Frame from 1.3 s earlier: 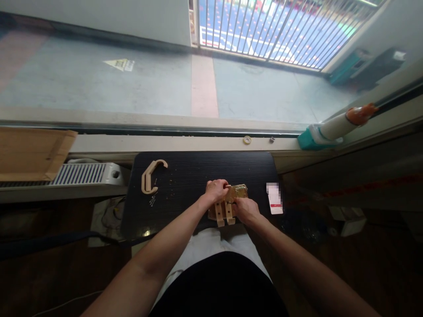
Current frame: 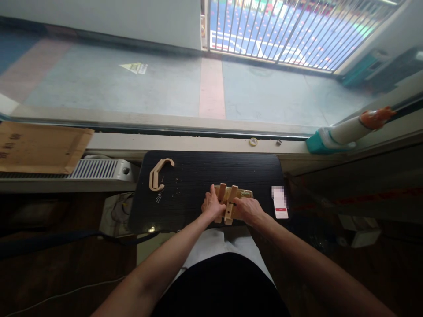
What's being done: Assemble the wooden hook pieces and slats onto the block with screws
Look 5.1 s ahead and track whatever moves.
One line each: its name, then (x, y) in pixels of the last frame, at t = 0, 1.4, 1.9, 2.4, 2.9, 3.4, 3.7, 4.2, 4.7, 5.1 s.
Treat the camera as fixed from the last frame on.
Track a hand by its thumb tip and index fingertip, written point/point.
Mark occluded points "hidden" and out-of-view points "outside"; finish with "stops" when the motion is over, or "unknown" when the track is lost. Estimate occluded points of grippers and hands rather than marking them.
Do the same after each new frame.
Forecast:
left hand: (224, 203)/(214, 184) (220, 205)/(224, 204) (217, 194)/(219, 196) stops
right hand: (238, 205)/(235, 206) (229, 198)/(230, 201) (227, 192)/(227, 196) stops

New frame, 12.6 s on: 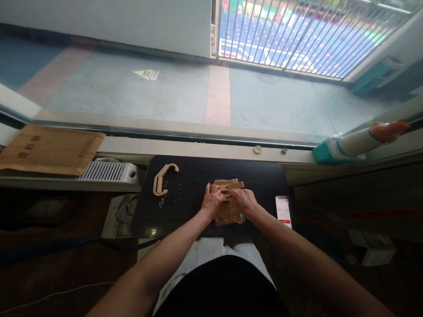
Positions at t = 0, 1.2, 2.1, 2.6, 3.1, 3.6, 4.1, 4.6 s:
tape-wrapped block with wooden hook pieces: (229, 201) (228, 201) (229, 202) (229, 203) (228, 202) (233, 200) (241, 190) (198, 163)
left hand: (222, 197)/(224, 199) (222, 197)/(225, 198) (220, 200)/(227, 197) (216, 205)/(216, 197) unknown
right hand: (234, 196)/(234, 198) (232, 195)/(230, 198) (231, 196)/(231, 199) (235, 199)/(234, 201) (237, 199)/(236, 201) (241, 196)/(241, 198) (255, 189)/(252, 193) (236, 172)/(222, 165)

